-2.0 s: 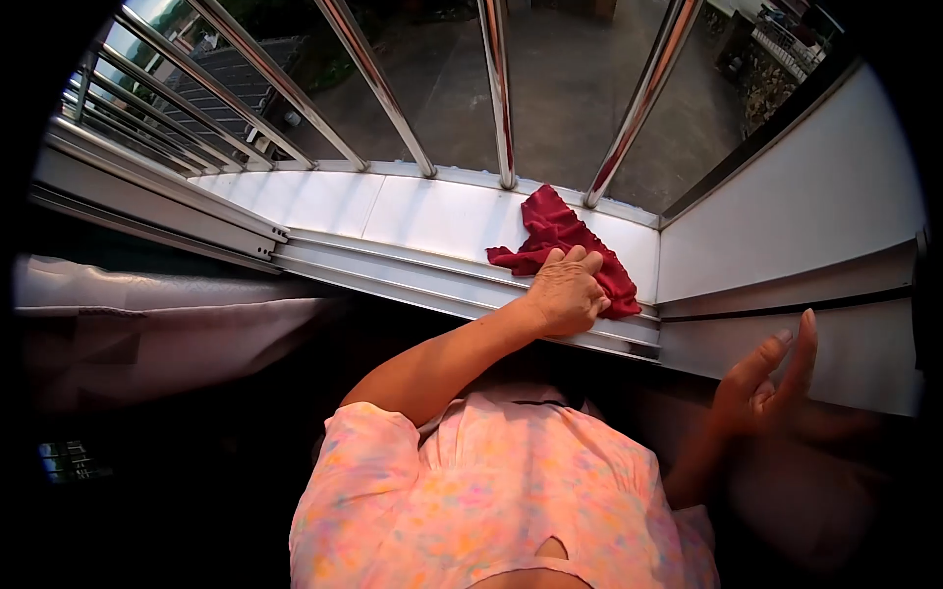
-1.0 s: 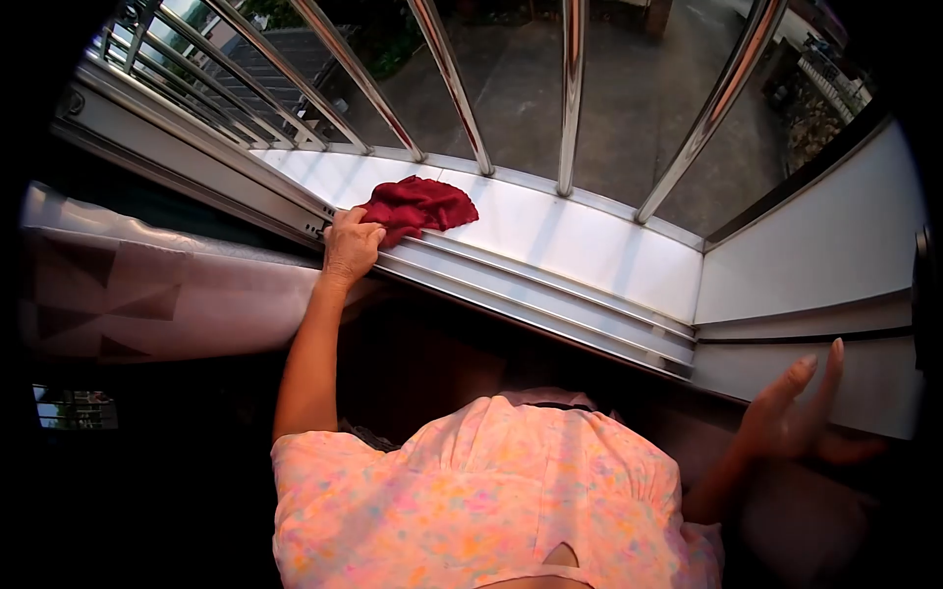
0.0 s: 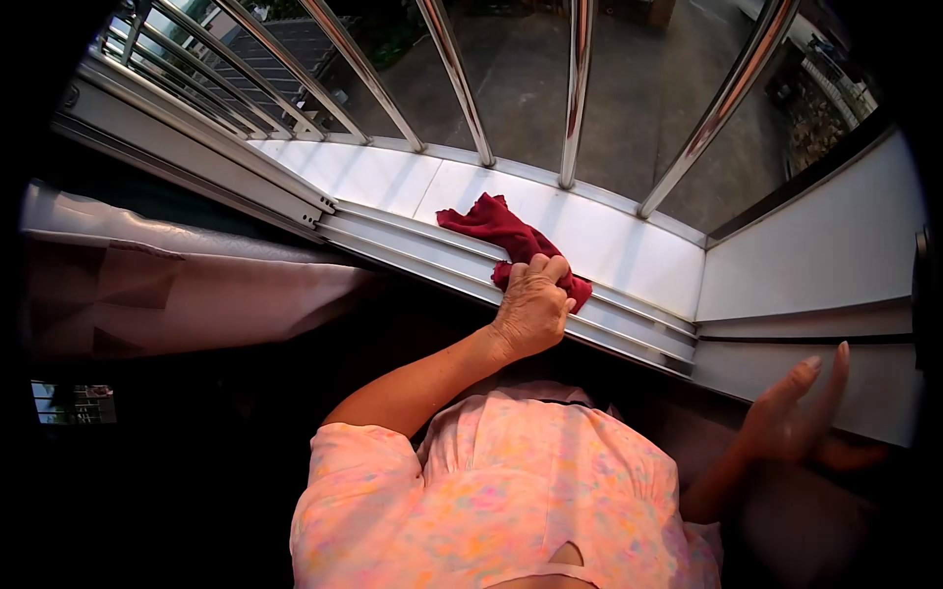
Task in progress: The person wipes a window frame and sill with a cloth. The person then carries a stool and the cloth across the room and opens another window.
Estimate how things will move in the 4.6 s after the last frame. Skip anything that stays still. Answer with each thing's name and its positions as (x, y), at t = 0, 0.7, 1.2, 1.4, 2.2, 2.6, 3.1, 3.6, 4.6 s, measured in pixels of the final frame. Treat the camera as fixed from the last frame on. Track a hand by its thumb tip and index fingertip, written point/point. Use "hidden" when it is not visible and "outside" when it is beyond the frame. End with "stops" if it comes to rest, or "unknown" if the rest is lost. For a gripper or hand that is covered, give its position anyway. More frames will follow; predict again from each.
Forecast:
dark red cloth: (516, 244) (450, 218) (638, 278) (643, 290) (576, 264) (588, 265) (609, 272) (646, 290) (547, 274)
left hand: (565, 302)/(553, 307) (442, 242)/(431, 249) (680, 356)/(669, 351) (624, 326)/(614, 325) (526, 318)/(547, 314) (540, 299)/(582, 275) (592, 327)/(603, 306) (665, 359)/(674, 357) (483, 283)/(493, 287)

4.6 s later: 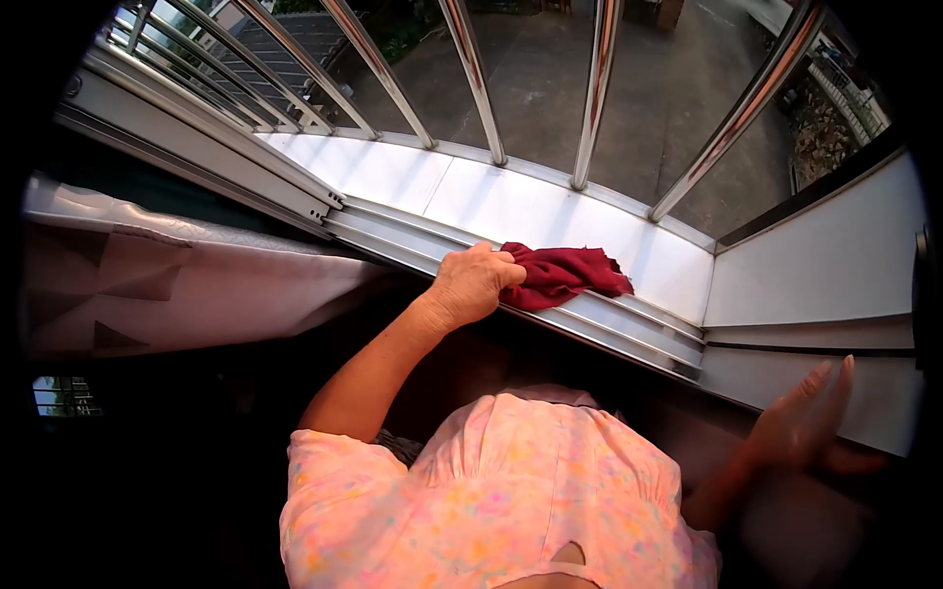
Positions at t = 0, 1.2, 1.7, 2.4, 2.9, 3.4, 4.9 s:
dark red cloth: (560, 275) (450, 249) (460, 430) (395, 507) (376, 584) outside outside
left hand: (495, 283)/(505, 288) (373, 226)/(385, 208) (417, 420)/(425, 415) (365, 496)/(371, 487) (362, 586)/(358, 574) outside outside
right hand: (828, 364)/(846, 359) (683, 431)/(671, 435) (482, 443)/(466, 396) (396, 517)/(379, 488) (373, 544)/(373, 539) (401, 566)/(401, 561) (360, 512)/(364, 498)

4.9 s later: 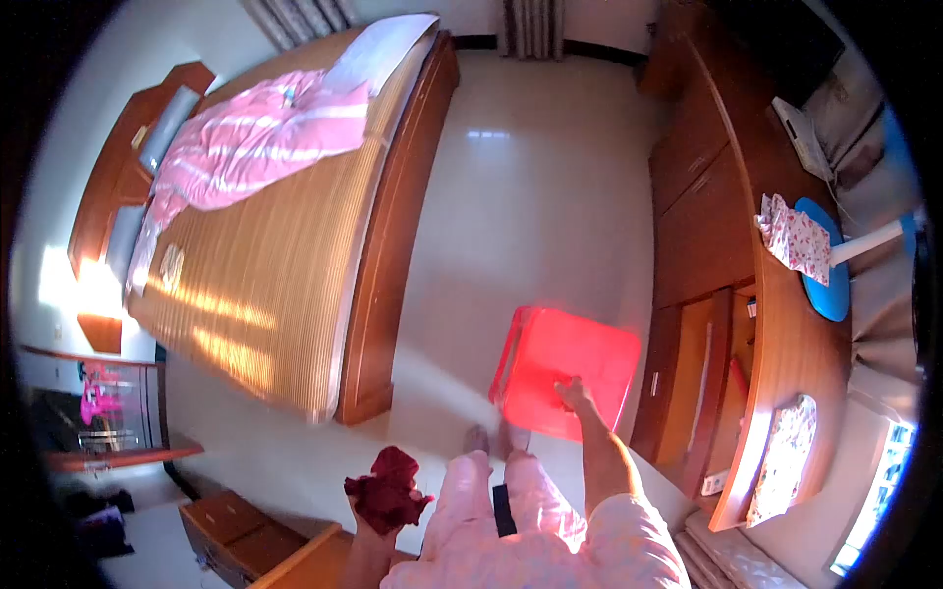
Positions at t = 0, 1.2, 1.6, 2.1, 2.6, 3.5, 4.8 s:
dark red cloth: (387, 492) (425, 65) (467, 26) outside outside outside outside
red plastic stool: (566, 374) (598, 54) (603, 19) (616, 43) (628, 85) outside hidden
left hand: (344, 482)/(393, 459) (395, 51)/(434, 55) (446, 13)/(467, 19) outside outside outside outside
right hand: (554, 385)/(571, 380) (590, 85)/(593, 97) (595, 49)/(598, 57) (616, 70)/(621, 75) (643, 103)/(649, 110) outside outside

